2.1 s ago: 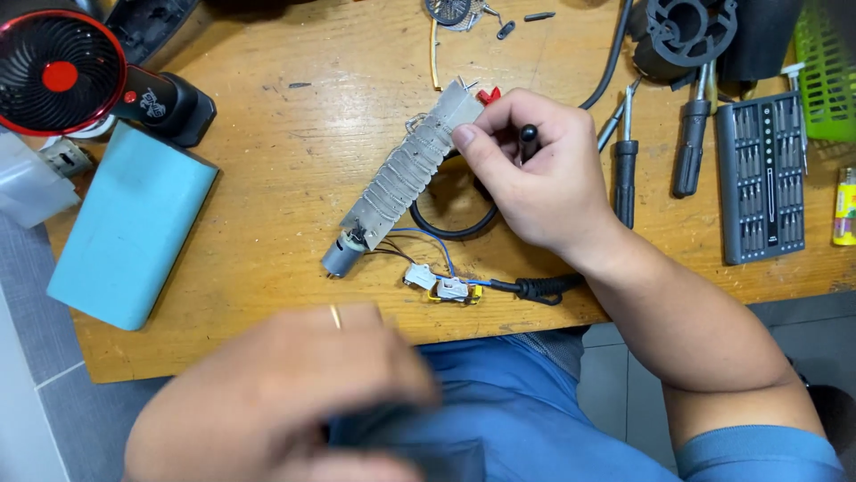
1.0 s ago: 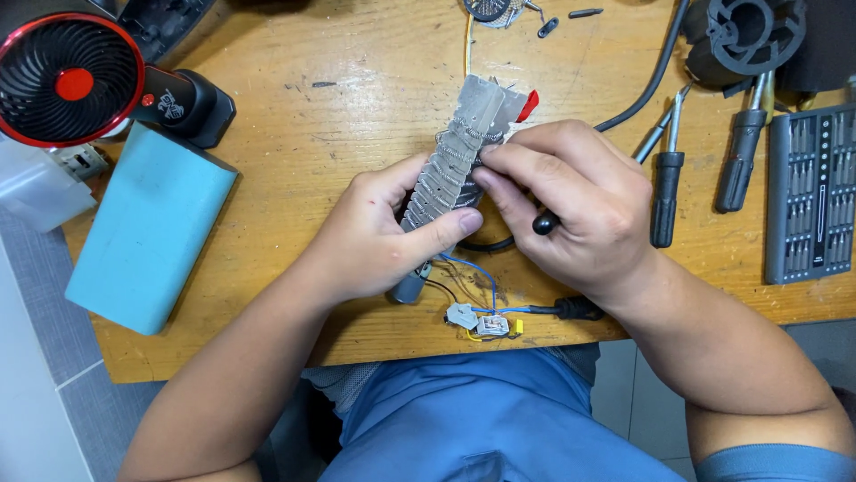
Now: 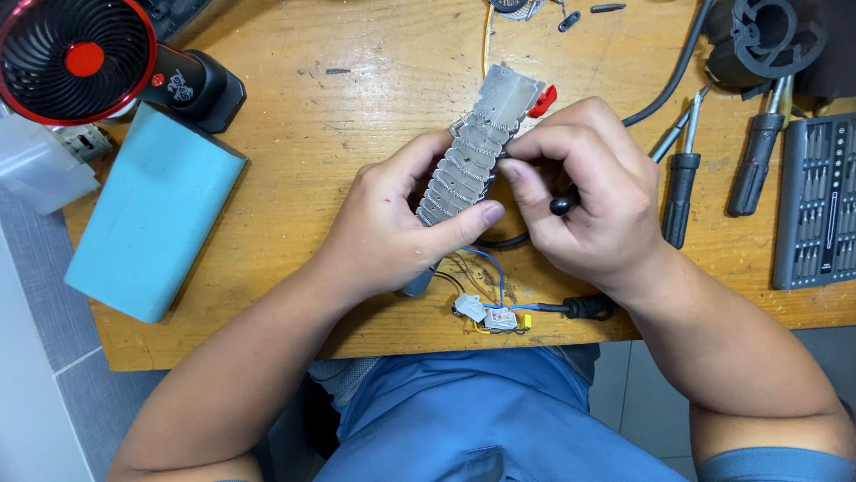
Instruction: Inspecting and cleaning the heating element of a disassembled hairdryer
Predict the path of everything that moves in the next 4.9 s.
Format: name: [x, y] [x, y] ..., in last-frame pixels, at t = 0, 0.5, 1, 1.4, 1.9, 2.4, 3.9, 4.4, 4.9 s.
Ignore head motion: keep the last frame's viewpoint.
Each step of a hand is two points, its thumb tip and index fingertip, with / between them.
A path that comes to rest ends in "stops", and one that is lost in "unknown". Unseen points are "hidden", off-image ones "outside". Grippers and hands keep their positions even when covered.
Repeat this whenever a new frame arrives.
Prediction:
gray mica heating element with wire coils: [468, 163] [440, 158] [462, 165] [462, 165] [470, 160] stops
black-handled brush with pink bristles: [564, 204] [586, 202] [570, 210] [568, 201] [559, 192] [568, 194] [582, 190] [574, 189] [586, 183]
left hand: [493, 213]/[477, 154] [420, 179]/[458, 120] [437, 174]/[457, 103] [478, 206]/[467, 105] [490, 204]/[467, 97] [494, 200]/[470, 90] [494, 205]/[467, 85] [494, 198]/[468, 86] [498, 200]/[474, 88]

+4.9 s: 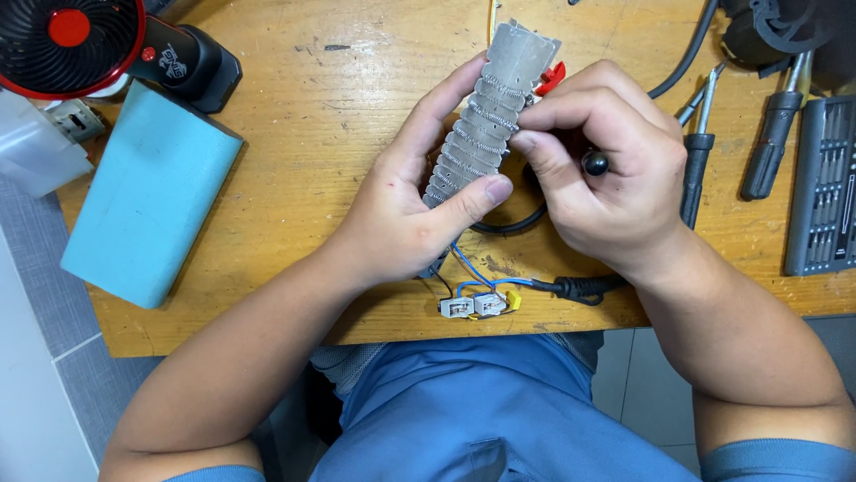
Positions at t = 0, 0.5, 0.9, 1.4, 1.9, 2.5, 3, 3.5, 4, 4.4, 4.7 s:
gray mica heating element with wire coils: [477, 138] [479, 140] [486, 151] [477, 149] [478, 149] [459, 138] [480, 155] stops
black-handled brush with pink bristles: [595, 163] [611, 144] [618, 136] [620, 143] [622, 164] [616, 198] [607, 193] [595, 181] [593, 176] [580, 170] [571, 175]
left hand: [503, 182]/[479, 64] [504, 185]/[484, 65] [510, 196]/[500, 77] [486, 181]/[486, 76] [479, 188]/[503, 134] [492, 189]/[475, 98] [501, 203]/[502, 116] [494, 194]/[501, 146] [499, 196]/[500, 131] stops
right hand: [521, 123]/[526, 120] [516, 127]/[527, 123] [527, 146]/[579, 115] [538, 131]/[553, 110] [549, 132]/[559, 104] [528, 165]/[534, 128] [518, 149]/[527, 129] [514, 146]/[522, 129] [512, 145]/[518, 129] [520, 151]/[525, 141] [517, 155]/[522, 145]

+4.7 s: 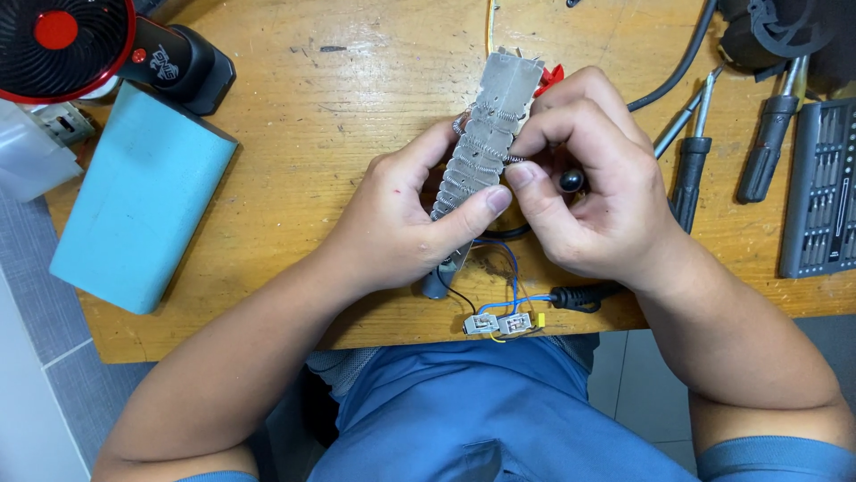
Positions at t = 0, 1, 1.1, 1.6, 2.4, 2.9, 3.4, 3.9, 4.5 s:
black-handled brush with pink bristles: [571, 181] [589, 175] [588, 175] [591, 176] [595, 189] [588, 221] [590, 213] [611, 200] [596, 205]
left hand: [501, 196]/[496, 139] [497, 191]/[494, 136] [497, 191]/[493, 136] [497, 194]/[494, 151] [487, 182]/[496, 138] [473, 164]/[474, 129] [446, 167]/[477, 93] [497, 196]/[477, 141] [481, 197]/[490, 103]
right hand: [517, 161]/[522, 150] [516, 141]/[521, 128] [517, 140]/[521, 127] [517, 148]/[515, 133] [513, 150]/[518, 136] [516, 175]/[507, 149] [525, 173]/[513, 140] [527, 164]/[534, 134] [510, 172]/[519, 135]

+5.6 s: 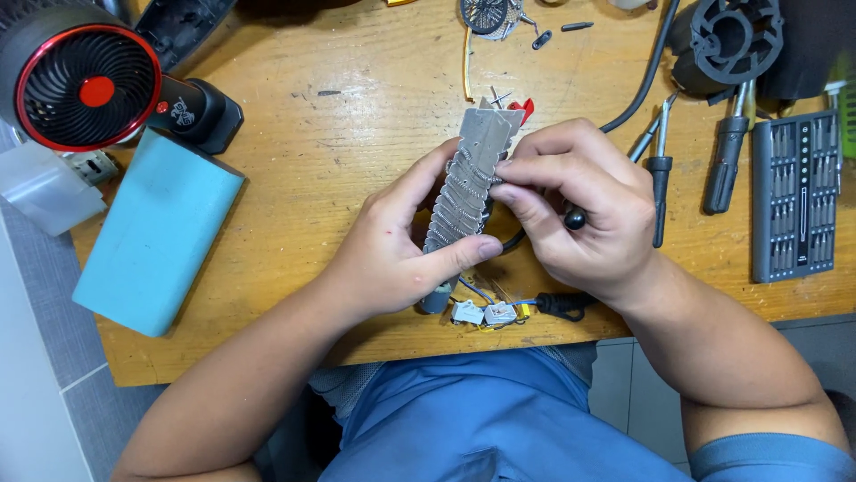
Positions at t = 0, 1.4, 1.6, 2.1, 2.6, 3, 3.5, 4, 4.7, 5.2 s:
gray mica heating element with wire coils: [465, 197] [466, 196] [467, 196] [439, 189] [430, 190] [431, 192] [444, 198] stops
black-handled brush with pink bristles: [575, 218] [588, 218] [590, 213] [583, 177] [574, 125] [586, 131] [604, 138] stops
left hand: [494, 247]/[471, 138] [495, 251]/[469, 141] [493, 250]/[470, 140] [427, 203]/[461, 153] [411, 196]/[446, 141] [424, 186]/[449, 157] [424, 172]/[458, 138] [412, 159]/[444, 135] stops
right hand: [501, 185]/[502, 169] [497, 189]/[521, 182] [494, 192]/[520, 177] [526, 153]/[535, 116] [570, 133]/[568, 110] [537, 143]/[541, 104] [481, 200]/[501, 144] [480, 187]/[491, 165] [476, 189]/[476, 173] [473, 190]/[471, 170]

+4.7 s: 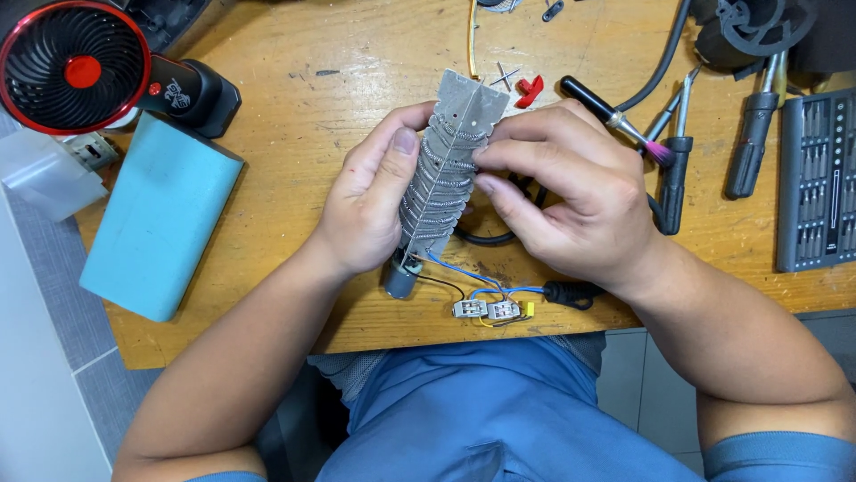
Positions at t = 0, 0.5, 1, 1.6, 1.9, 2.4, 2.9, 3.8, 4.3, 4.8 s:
left hand: [413, 139]/[448, 118] [413, 139]/[447, 118] [413, 136]/[449, 115] [413, 142]/[450, 118] [423, 153]/[453, 118] [415, 151]/[453, 131] [428, 165]/[449, 123] [451, 196]/[431, 117] [449, 188]/[436, 114] [476, 211]/[439, 109]
right hand: [477, 174]/[477, 157] [474, 175]/[472, 154] [476, 174]/[477, 151] [475, 170]/[483, 154] [500, 155]/[493, 146] [478, 167]/[495, 150] [487, 167]/[503, 143] [498, 159]/[528, 105] [476, 178]/[489, 148] [488, 174]/[500, 126]

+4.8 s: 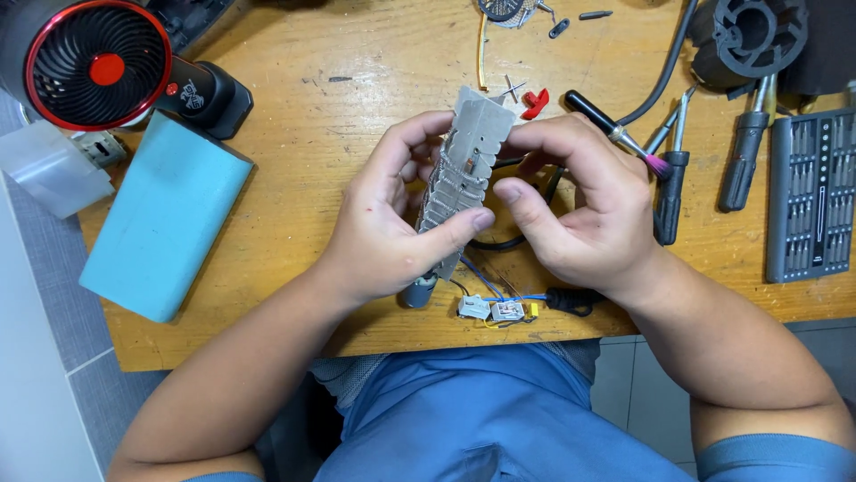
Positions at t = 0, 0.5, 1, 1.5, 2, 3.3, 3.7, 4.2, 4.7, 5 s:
gray mica heating element with wire coils: [457, 187] [462, 184] [467, 184] [474, 185] [475, 188] [473, 191] [467, 193] [463, 190] [445, 195] [444, 193]
left hand: [486, 219]/[453, 120] [461, 209]/[457, 117] [480, 216]/[465, 120] [491, 226]/[471, 127] [494, 230]/[472, 129] [504, 239]/[466, 128] [499, 233]/[465, 125] [496, 228]/[461, 119] [428, 164]/[456, 143] [427, 163]/[461, 132]
right hand: [500, 183]/[512, 138] [511, 175]/[517, 122] [503, 174]/[508, 157] [511, 162]/[518, 152] [511, 159]/[521, 152] [514, 163]/[524, 162] [510, 175]/[514, 173] [509, 180]/[502, 168] [493, 192]/[499, 163] [485, 206]/[499, 166]

